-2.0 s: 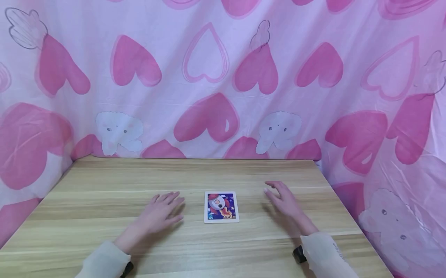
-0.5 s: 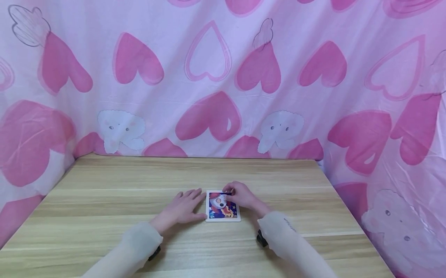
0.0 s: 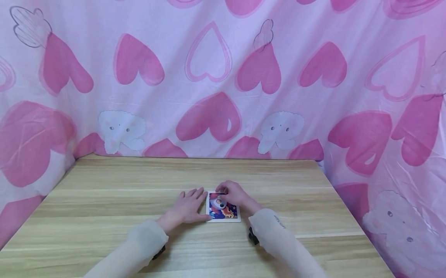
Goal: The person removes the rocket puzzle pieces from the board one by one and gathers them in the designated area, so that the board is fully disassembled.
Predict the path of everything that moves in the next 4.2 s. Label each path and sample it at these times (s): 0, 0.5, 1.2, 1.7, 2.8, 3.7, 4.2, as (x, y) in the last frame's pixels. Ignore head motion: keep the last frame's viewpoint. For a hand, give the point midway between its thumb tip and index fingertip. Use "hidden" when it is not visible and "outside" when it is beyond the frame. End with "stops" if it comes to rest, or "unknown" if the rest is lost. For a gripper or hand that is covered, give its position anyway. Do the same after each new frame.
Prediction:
left hand: (209, 206) (209, 206) (210, 209) (211, 221) (213, 227) stops

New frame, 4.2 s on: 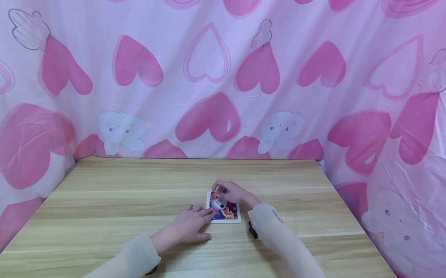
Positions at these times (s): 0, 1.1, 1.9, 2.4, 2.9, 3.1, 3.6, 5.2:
red corner puzzle piece: (215, 196) (240, 194) (246, 194) (245, 195) hidden hidden hidden hidden
right hand: (216, 195) (242, 194) (249, 192) (247, 193) (235, 194) (230, 196) (223, 199) (223, 197)

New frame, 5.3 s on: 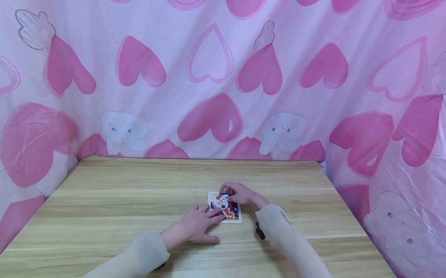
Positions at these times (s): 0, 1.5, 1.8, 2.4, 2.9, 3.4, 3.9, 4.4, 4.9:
blue, white and red edge puzzle piece: (224, 197) (241, 189) (249, 190) (259, 191) (260, 193) stops
right hand: (225, 197) (245, 189) (252, 189) (261, 190) (264, 191) (262, 190) (243, 196) (234, 199) (234, 199)

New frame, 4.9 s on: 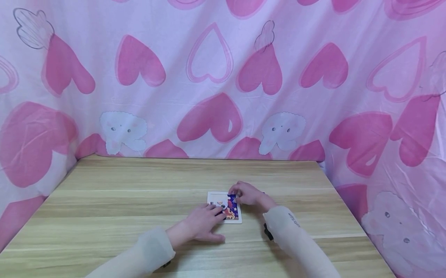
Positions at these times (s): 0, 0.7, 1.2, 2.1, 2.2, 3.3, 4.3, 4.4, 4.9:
dark blue corner puzzle piece: (232, 198) (232, 198) (232, 197) (244, 194) (245, 194) (264, 193) (276, 194) stops
right hand: (233, 199) (234, 199) (233, 197) (246, 196) (247, 196) (266, 193) (279, 193) stops

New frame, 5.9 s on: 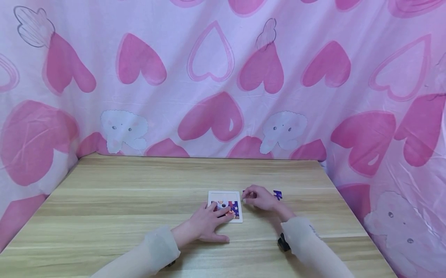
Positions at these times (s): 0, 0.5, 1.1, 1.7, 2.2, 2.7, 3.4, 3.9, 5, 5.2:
left hand: (233, 230) (233, 230) (227, 226) (225, 227) (225, 229) (225, 234) stops
right hand: (244, 201) (239, 206) (238, 205) (238, 206) (238, 205) (228, 203) (222, 204) (222, 206) (223, 201) (227, 201)

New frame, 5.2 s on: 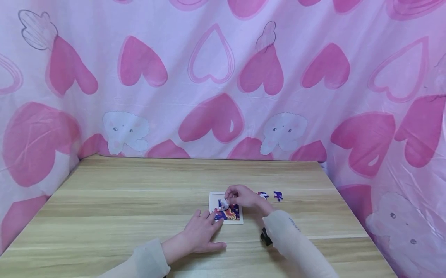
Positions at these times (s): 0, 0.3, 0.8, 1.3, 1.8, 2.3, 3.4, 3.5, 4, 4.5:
blue and white side puzzle piece: (223, 204) (230, 203) (244, 204) (253, 208) (253, 210) stops
right hand: (227, 202) (234, 201) (249, 202) (258, 206) (258, 208) (251, 205) (228, 206) stops

